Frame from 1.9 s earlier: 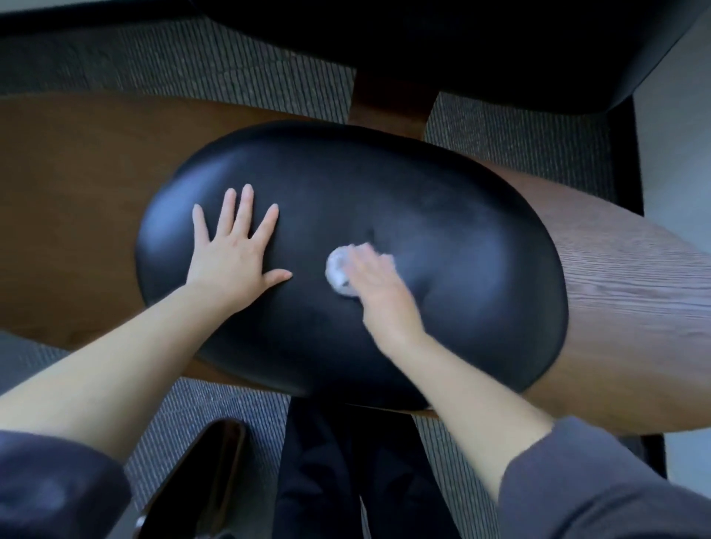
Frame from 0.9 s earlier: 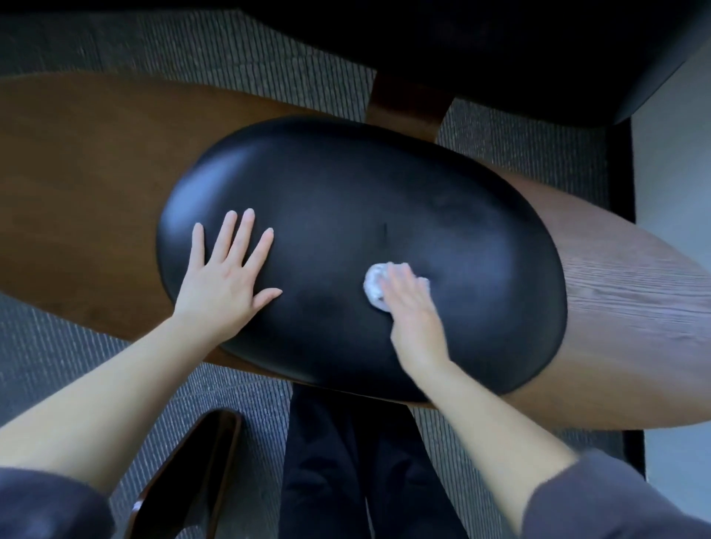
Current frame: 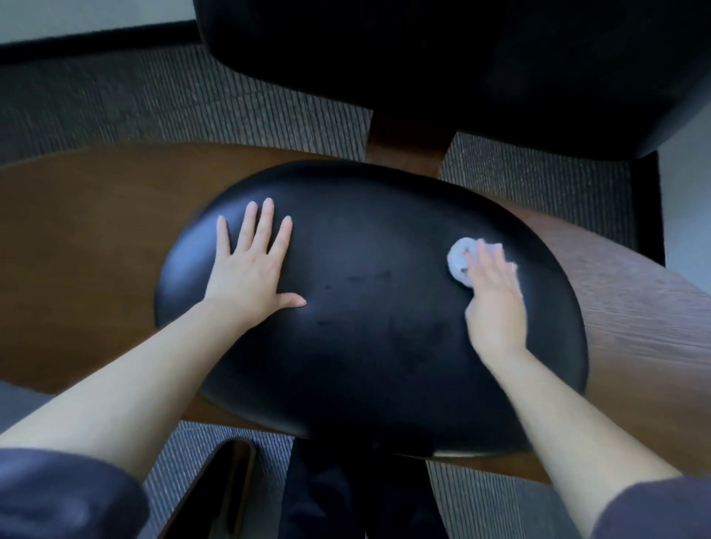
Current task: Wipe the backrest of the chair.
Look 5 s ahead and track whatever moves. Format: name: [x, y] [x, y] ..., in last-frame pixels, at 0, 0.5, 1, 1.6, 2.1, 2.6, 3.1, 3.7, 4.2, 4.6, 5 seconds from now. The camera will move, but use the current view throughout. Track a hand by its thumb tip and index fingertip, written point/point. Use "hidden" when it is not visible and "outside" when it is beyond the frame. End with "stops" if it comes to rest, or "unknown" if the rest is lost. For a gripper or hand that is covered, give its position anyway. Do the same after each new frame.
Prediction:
crumpled white wipe: [473, 262] [417, 246] [232, 302] [220, 340] [223, 362] [318, 339] [244, 364] [225, 257] [309, 187] [193, 291] [225, 359]
left hand: [309, 294]/[285, 211] [270, 272]/[235, 206] [193, 346]/[167, 255] [190, 349]/[161, 271] [189, 349]/[161, 286] [184, 350]/[171, 292] [184, 352]/[169, 292] [188, 345]/[157, 285] [188, 311]/[175, 262] [150, 325]/[137, 281] [157, 340]/[139, 296]
right hand: [492, 305]/[474, 252] [444, 283]/[418, 236] [273, 310]/[230, 292] [254, 355]/[218, 332] [247, 385]/[213, 362] [346, 352]/[316, 330] [273, 365]/[247, 359] [255, 271]/[230, 246] [327, 218]/[312, 176] [224, 301]/[180, 292] [250, 358]/[220, 360]

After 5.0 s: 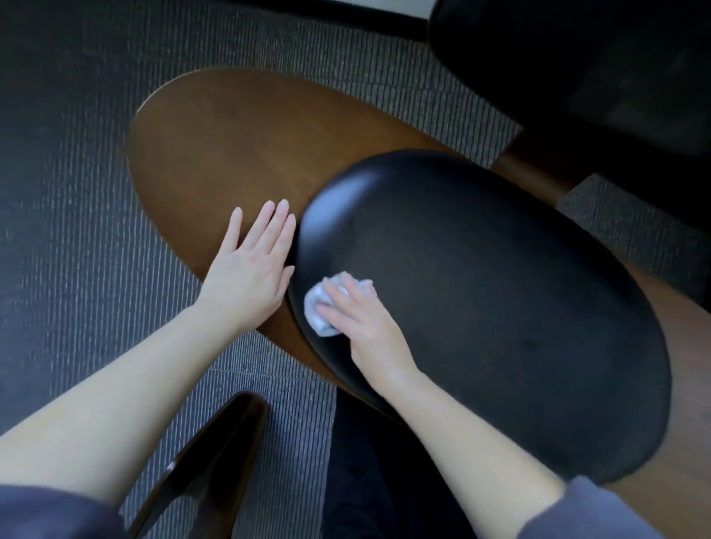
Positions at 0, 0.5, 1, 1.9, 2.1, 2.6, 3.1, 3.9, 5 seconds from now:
crumpled white wipe: [331, 303] [386, 260] [500, 182] [496, 296] [574, 328] [536, 323] [516, 293] [673, 119] outside
left hand: [288, 264]/[282, 220] [301, 256]/[296, 210] [420, 229]/[409, 168] [445, 225]/[440, 165] [445, 224]/[440, 166] [446, 227]/[443, 177] [442, 252]/[442, 204] [513, 137]/[539, 47] outside
right hand: [354, 310]/[325, 302] [406, 283]/[384, 254] [514, 210]/[503, 180] [524, 322]/[492, 296] [574, 363]/[564, 319] [534, 358]/[519, 315] [522, 326]/[495, 296] [679, 149]/[674, 103] outside

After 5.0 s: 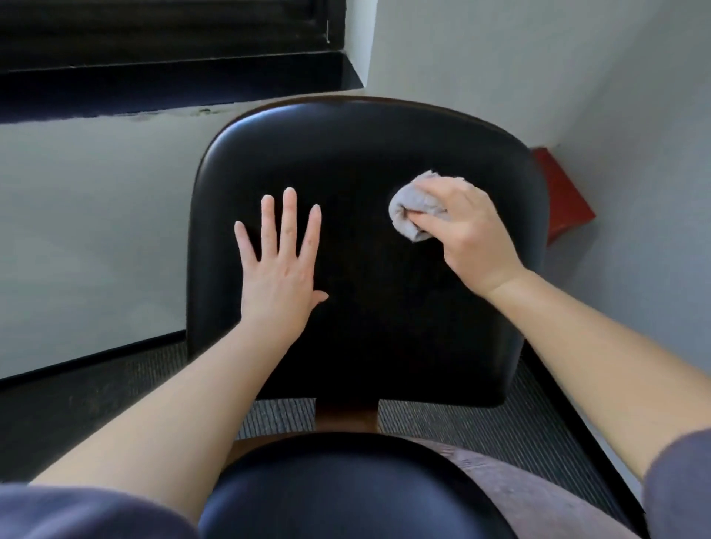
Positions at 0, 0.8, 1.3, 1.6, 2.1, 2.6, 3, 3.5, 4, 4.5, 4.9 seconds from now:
crumpled white wipe: [416, 207] [462, 273] [473, 332] [435, 358] [408, 148] [449, 152] [444, 285] [390, 280] [389, 264] [367, 305] [323, 508]
left hand: [327, 289]/[309, 204] [376, 286]/[373, 203] [478, 335]/[450, 311] [433, 340]/[430, 381] [392, 167]/[390, 142] [446, 161]/[456, 165] [459, 296]/[462, 298] [399, 312]/[411, 310] [400, 283]/[405, 286] [379, 321]/[384, 324] [335, 525]/[347, 498]
right hand: [422, 213]/[409, 191] [470, 274]/[466, 281] [478, 335]/[483, 308] [444, 378]/[428, 346] [529, 245]/[539, 177] [523, 252]/[541, 175] [511, 316]/[539, 254] [487, 335]/[486, 277] [498, 331]/[474, 280] [493, 338]/[484, 284] [439, 468]/[419, 420]

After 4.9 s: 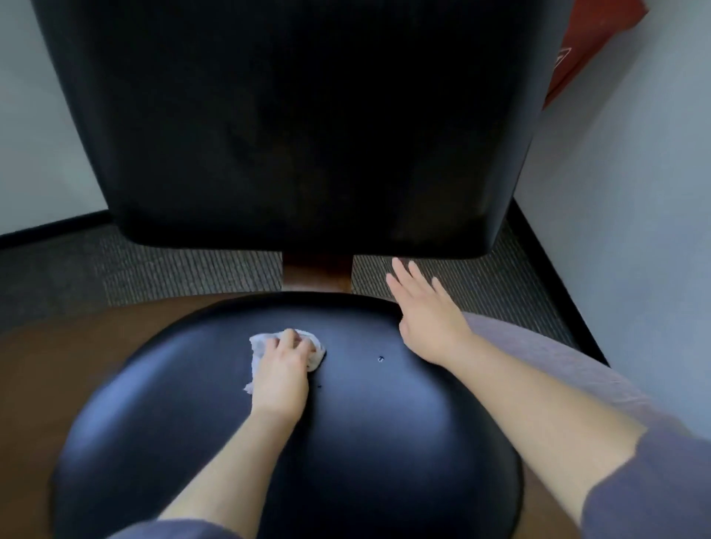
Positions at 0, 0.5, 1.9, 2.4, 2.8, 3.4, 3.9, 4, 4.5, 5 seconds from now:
crumpled white wipe: [284, 355] [340, 367] [302, 416] [389, 405] [386, 380] [317, 503] outside [407, 465] outside outside
left hand: [297, 368]/[311, 347] [338, 377]/[359, 360] [257, 446]/[245, 381] [258, 443]/[244, 379] [257, 444]/[243, 381] outside/[245, 475] outside outside outside outside
right hand: [409, 316]/[391, 270] [443, 359]/[428, 320] [318, 447]/[312, 417] [406, 436]/[368, 396] [406, 412]/[374, 377] [354, 536]/[305, 508] outside [431, 479]/[386, 458] outside outside

